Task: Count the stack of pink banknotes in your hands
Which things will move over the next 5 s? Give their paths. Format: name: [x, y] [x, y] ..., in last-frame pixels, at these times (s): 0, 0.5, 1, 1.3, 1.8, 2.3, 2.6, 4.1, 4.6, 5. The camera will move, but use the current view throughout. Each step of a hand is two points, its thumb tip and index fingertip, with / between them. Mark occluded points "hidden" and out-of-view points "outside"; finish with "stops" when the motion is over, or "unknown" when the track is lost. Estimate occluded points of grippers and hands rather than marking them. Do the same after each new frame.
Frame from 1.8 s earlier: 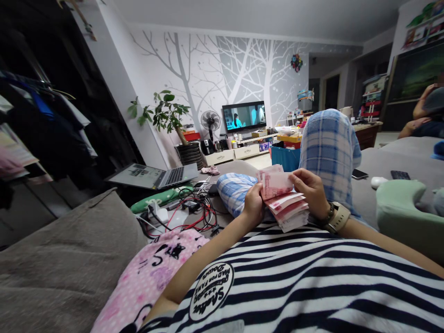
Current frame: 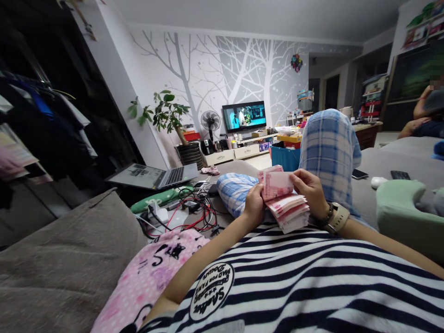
left hand: [265, 183]/[267, 188] [266, 183]/[266, 188] [266, 181]/[268, 186] [269, 180]/[270, 180] [273, 183]/[272, 180] [266, 179]/[268, 181] [264, 179]/[267, 181] unknown

